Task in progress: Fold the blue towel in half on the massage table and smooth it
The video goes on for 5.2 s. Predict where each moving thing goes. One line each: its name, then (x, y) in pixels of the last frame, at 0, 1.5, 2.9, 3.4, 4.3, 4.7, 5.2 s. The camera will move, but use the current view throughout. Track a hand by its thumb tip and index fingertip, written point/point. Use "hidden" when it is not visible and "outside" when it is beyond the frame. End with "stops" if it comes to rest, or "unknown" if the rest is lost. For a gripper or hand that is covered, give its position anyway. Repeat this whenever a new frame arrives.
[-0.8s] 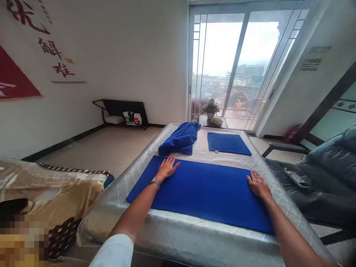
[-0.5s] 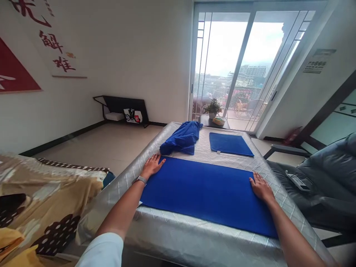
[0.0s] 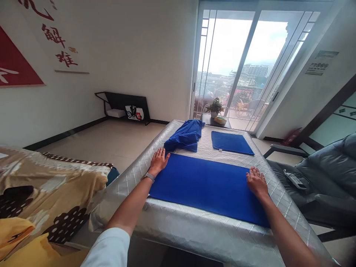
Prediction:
left hand: (170, 154)/(165, 148) (209, 189)/(206, 177) (159, 177)/(153, 168) (160, 177)/(152, 168) (208, 191)/(205, 179) (160, 177)/(154, 168) (157, 176)/(152, 168)
right hand: (247, 174)/(250, 168) (204, 189)/(206, 179) (258, 200)/(264, 193) (257, 200)/(264, 193) (207, 190)/(208, 179) (245, 197)/(249, 187) (263, 200)/(268, 193)

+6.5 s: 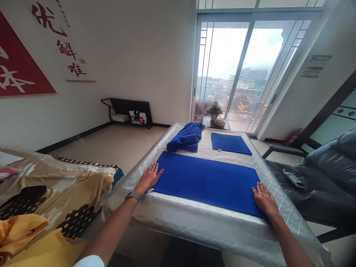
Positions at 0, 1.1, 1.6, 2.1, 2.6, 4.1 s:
blue towel: (207, 181) (206, 184) (209, 185) (204, 183) (206, 182) (215, 183)
left hand: (163, 170)/(158, 164) (174, 157)/(172, 153) (171, 155)/(167, 152) (261, 211)/(256, 200) (275, 222)/(268, 219) (265, 202)/(265, 197)
right hand: (254, 190)/(259, 184) (246, 172)/(249, 168) (251, 171)/(252, 169) (253, 170)/(251, 169) (253, 170)/(252, 170) (261, 157)/(258, 158)

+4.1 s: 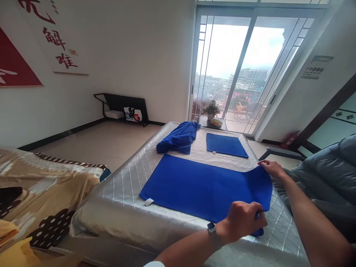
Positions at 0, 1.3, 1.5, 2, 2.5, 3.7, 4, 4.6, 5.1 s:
blue towel: (207, 190) (182, 184) (179, 183) (179, 181) (184, 229) (213, 210) (202, 206) stops
left hand: (260, 215)/(261, 210) (142, 192)/(142, 190) (142, 192)/(143, 187) (140, 174)/(140, 174) (120, 167)/(123, 158) (173, 205)/(175, 205) (162, 212)/(167, 211) (160, 212)/(166, 209) (161, 211)/(165, 206)
right hand: (258, 161)/(255, 163) (167, 153)/(165, 152) (173, 148)/(171, 147) (202, 143)/(202, 139) (268, 168)/(262, 157) (210, 156)/(209, 151) (216, 224)/(212, 223) outside/(231, 258) (234, 265)/(230, 255)

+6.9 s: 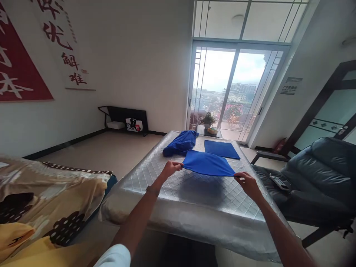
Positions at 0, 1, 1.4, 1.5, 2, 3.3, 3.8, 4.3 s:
blue towel: (207, 163) (206, 177) (206, 178) stops
left hand: (182, 165)/(184, 165) (180, 185)/(182, 185) (180, 187)/(181, 187) (180, 187)/(181, 187) (180, 187)/(181, 187) (196, 189)/(189, 178) (196, 190)/(189, 179) (220, 187)/(217, 179)
right hand: (235, 176)/(234, 177) (233, 202)/(229, 200) (232, 200)/(230, 201) (230, 196)/(229, 198) (220, 190)/(224, 183) (220, 191)/(224, 184) (220, 186)/(223, 180) (221, 186)/(223, 179)

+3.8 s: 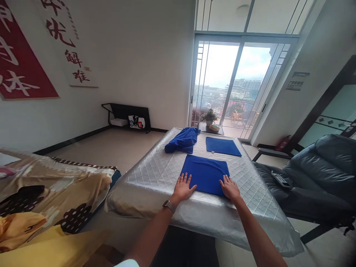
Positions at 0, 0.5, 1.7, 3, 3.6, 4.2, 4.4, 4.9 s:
blue towel: (205, 174) (204, 175) (206, 177) (206, 178) (207, 178) (206, 180) stops
left hand: (196, 186)/(190, 175) (220, 183)/(217, 175) (194, 179)/(188, 171) (204, 169)/(198, 164) (194, 168)/(188, 162) (195, 166)/(187, 161) (212, 166)/(207, 160) (203, 162)/(198, 158)
right hand: (220, 182)/(224, 177) (221, 182)/(223, 176) (222, 175)/(224, 170) (220, 174)/(223, 169) (220, 168)/(223, 164) stops

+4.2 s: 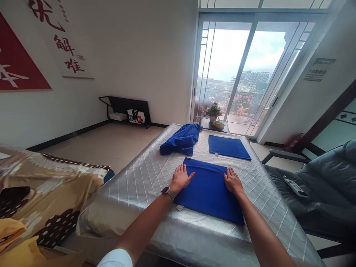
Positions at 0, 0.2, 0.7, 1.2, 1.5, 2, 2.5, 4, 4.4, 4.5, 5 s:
left hand: (195, 172)/(186, 165) (216, 174)/(209, 165) (204, 166)/(199, 160) (195, 164)/(189, 158) (195, 164)/(189, 158) (195, 164)/(189, 158) (229, 173)/(224, 166) (196, 163)/(189, 158) (232, 175)/(227, 167) (227, 173)/(222, 167) (195, 168)/(190, 161)

